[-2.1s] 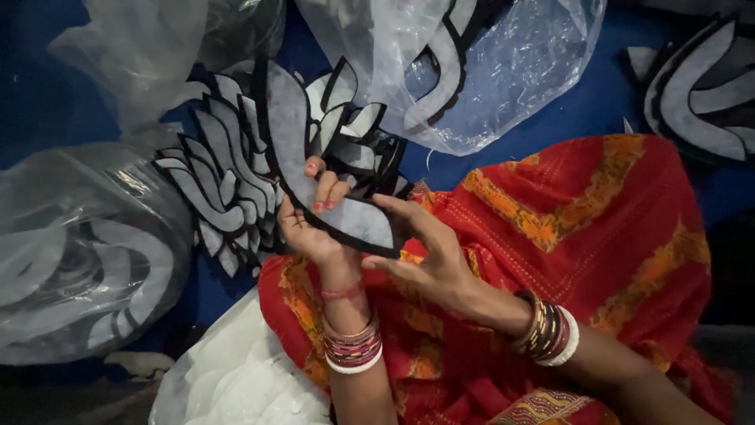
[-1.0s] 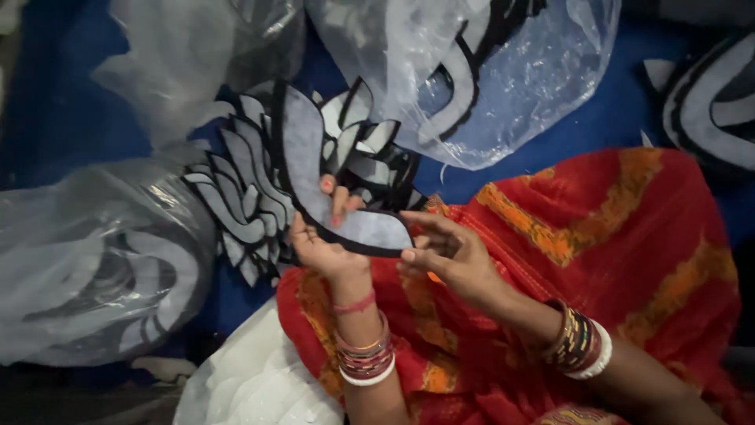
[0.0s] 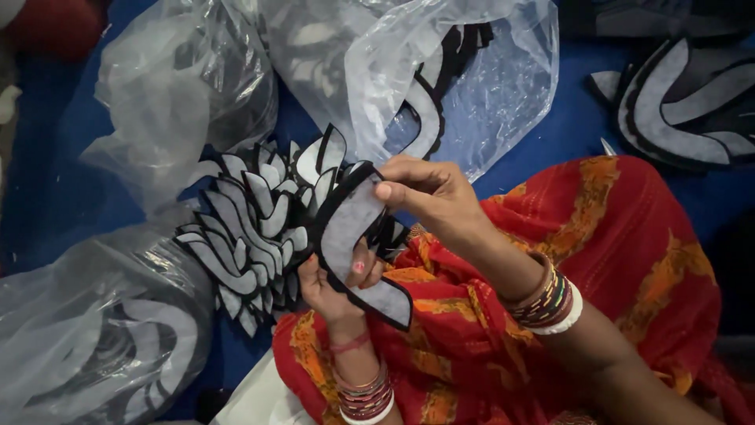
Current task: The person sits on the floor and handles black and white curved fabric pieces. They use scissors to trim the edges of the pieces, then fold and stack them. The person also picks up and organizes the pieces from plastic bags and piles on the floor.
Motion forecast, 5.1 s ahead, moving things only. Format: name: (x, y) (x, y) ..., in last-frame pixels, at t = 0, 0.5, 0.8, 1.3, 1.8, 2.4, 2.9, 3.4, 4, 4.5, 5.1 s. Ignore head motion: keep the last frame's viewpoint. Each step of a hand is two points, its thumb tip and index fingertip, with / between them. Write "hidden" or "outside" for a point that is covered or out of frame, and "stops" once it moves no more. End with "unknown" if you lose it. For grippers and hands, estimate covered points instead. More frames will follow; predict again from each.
curved black-edged white fabric piece: (339, 246) (385, 243) (394, 243) (402, 236) (398, 233) (384, 218) (391, 214) (390, 215) (414, 212) (413, 214) (325, 180)
left hand: (308, 256)/(351, 220) (341, 267)/(373, 220) (344, 262)/(382, 220) (357, 241)/(383, 236) (349, 228)/(375, 182) (340, 226)/(355, 180) (339, 227)/(349, 176) (339, 222)/(349, 176) (371, 240)/(371, 182) (371, 228)/(369, 180) (332, 227)/(353, 202)
right hand: (384, 190)/(371, 188) (412, 168)/(397, 143) (426, 168)/(406, 152) (434, 153)/(420, 150) (438, 162)/(433, 154) (417, 153)/(415, 133) (413, 153)/(411, 138) (410, 152)/(407, 137) (406, 156)/(401, 140) (405, 156)/(401, 139) (266, 125)/(267, 117)

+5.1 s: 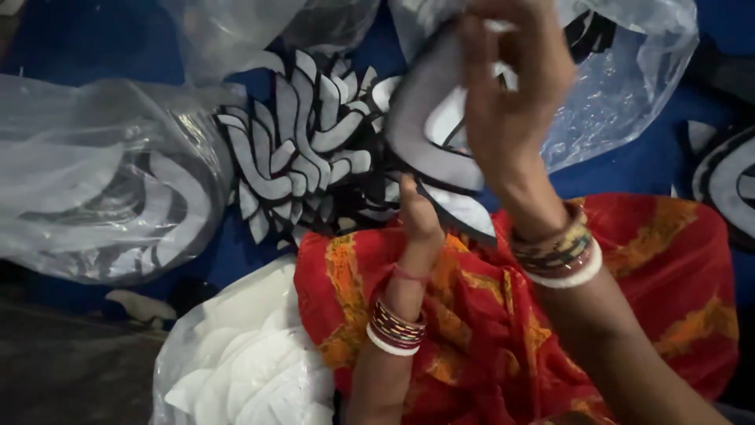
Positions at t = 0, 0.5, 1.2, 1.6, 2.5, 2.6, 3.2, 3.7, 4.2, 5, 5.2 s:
curved black-edged white fabric piece: (407, 124) (283, 214) stops
curved black-edged white fabric piece: hidden hidden hidden hidden (496, 155) (492, 147) (491, 145) (492, 147) (491, 146) (403, 160) (413, 162)
curved black-edged white fabric piece: (454, 203) (442, 181) (458, 146) (497, 190) hidden hidden hidden hidden hidden hidden hidden
left hand: (407, 171)/(431, 154) (421, 171)/(457, 156) (435, 145)/(468, 122) (480, 164)/(493, 147) (456, 162)/(486, 128) (449, 160)/(481, 127) (452, 166)/(489, 132) (456, 169)/(493, 134) (456, 166)/(492, 137) (372, 166)/(396, 133) (367, 166)/(391, 140)
right hand: (474, 19)/(481, 10) (501, 34)/(506, 19) (544, 125)/(557, 115) (498, 176)/(488, 151) (487, 216)/(504, 182) (488, 216)/(505, 178) (483, 214)/(491, 173) (484, 216)/(489, 177) (484, 218)/(486, 180) (478, 235)/(488, 182) (469, 247)/(475, 187)

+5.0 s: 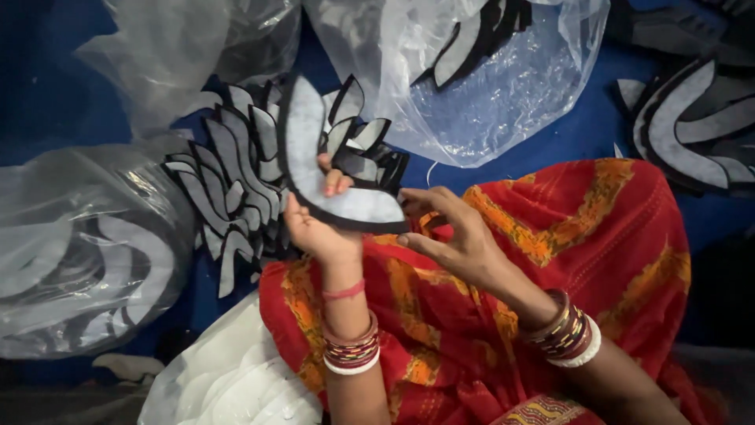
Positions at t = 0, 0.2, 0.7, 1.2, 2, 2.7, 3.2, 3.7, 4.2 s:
curved black-edged white fabric piece: (309, 183) (306, 188) (300, 189) (308, 189) (316, 194) (363, 191) (391, 192) (395, 197) (336, 150)
left hand: (291, 191)/(311, 154) (286, 191)/(306, 162) (286, 195)/(307, 169) (290, 195)/(309, 161) (292, 200)/(315, 165) (335, 204)/(379, 169) (361, 198)/(402, 168) (361, 189)/(417, 185) (351, 189)/(389, 174)
right hand: (401, 243)/(403, 188) (395, 256)/(393, 195) (396, 247)/(389, 208) (397, 245)/(389, 198) (403, 246)/(393, 203) (419, 123)/(412, 98) (429, 113)/(419, 95) (429, 120)/(424, 107) (376, 72)/(371, 50)

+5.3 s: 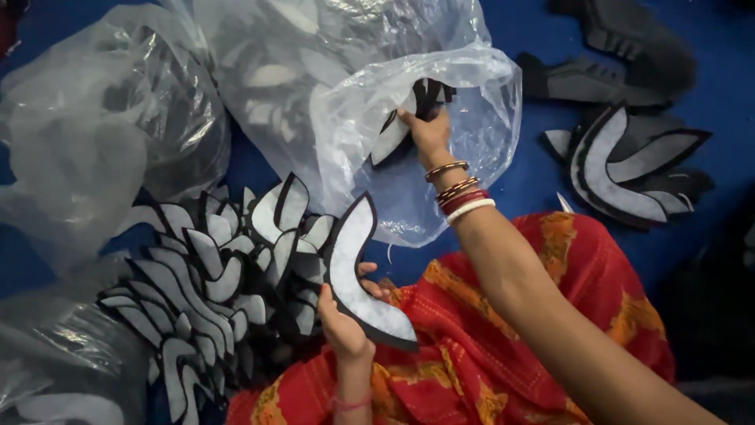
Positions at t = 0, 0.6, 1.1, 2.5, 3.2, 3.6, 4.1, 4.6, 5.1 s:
curved black-edged white fabric piece: (346, 287) (338, 283) (324, 275) (318, 273) hidden hidden hidden hidden hidden
bunch of black and white fabric pieces: (413, 116) (416, 133) (473, 150) (410, 163) stops
curved black-edged white fabric piece: hidden hidden hidden (408, 186) (318, 250) (319, 251) (322, 252) (324, 252) (324, 246)
left hand: (323, 284)/(365, 266) (317, 284)/(351, 262) (303, 280)/(332, 251) (296, 274)/(323, 245) (293, 270)/(328, 229) (296, 272)/(330, 231) (302, 274)/(335, 232) (306, 272)/(342, 236) (309, 270)/(344, 241)
right hand: (399, 112)/(422, 108) (426, 131)/(450, 126) (492, 160)/(513, 127) (408, 226)/(424, 195) (365, 324)/(352, 282) (364, 321)/(353, 281) (361, 326)/(352, 285) (360, 327)/(352, 287) (361, 321)/(351, 286)

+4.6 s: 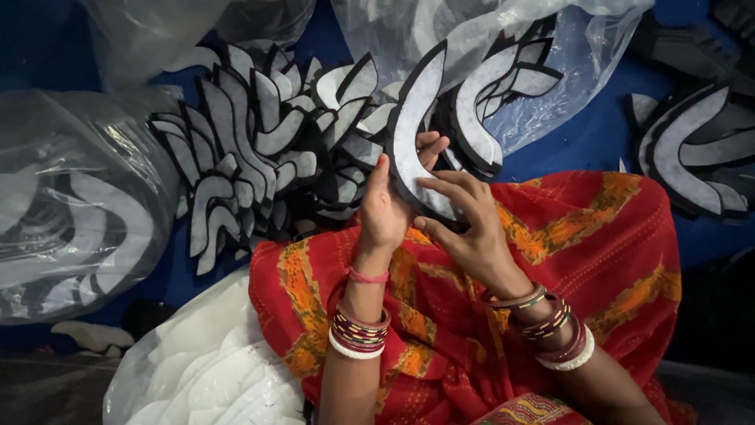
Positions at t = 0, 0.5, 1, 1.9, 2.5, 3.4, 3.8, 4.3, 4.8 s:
curved black-edged white fabric piece: (405, 139) (398, 136) (345, 152) (339, 153) (345, 168) (384, 175) (381, 178) (401, 160) (250, 80)
left hand: (379, 154)/(424, 131) (380, 156)/(421, 140) (335, 149)/(368, 118) (339, 153)/(365, 125) (340, 160)/(368, 136) (377, 170)/(417, 148) (375, 164)/(422, 145) (389, 155)/(434, 141) (364, 152)/(404, 143)
right hand: (416, 226)/(423, 183) (419, 221)/(423, 182) (417, 233)/(443, 167) (415, 242)/(435, 177) (457, 203)/(459, 147) (470, 142)/(443, 73) (476, 108)/(449, 71) (459, 106)/(478, 67) outside

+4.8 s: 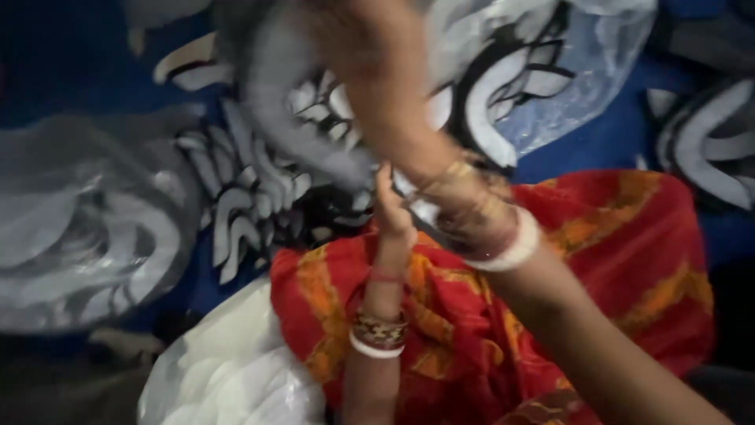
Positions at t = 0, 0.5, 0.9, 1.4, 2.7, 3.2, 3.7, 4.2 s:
curved black-edged white fabric piece: (413, 195) (392, 174) (396, 174) hidden hidden hidden hidden hidden
curved black-edged white fabric piece: (274, 106) (227, 151) stops
curved black-edged white fabric piece: (478, 104) (478, 104) (504, 99) (413, 148) (373, 162) (372, 160) (391, 170) (451, 192)
left hand: (378, 163)/(415, 152) (371, 171)/(408, 148) (378, 171)/(405, 147) (383, 163)/(420, 132) (344, 165)/(377, 135) (339, 173)/(363, 143) (350, 172)/(378, 147) (388, 183)/(423, 176)
right hand: (310, 28)/(310, 4) (496, 113)/(503, 103) (485, 149)/(512, 127) (428, 220)/(436, 182) (425, 231)/(446, 177) (430, 252)/(435, 191) (456, 241)/(448, 201) (495, 276)/(487, 265)

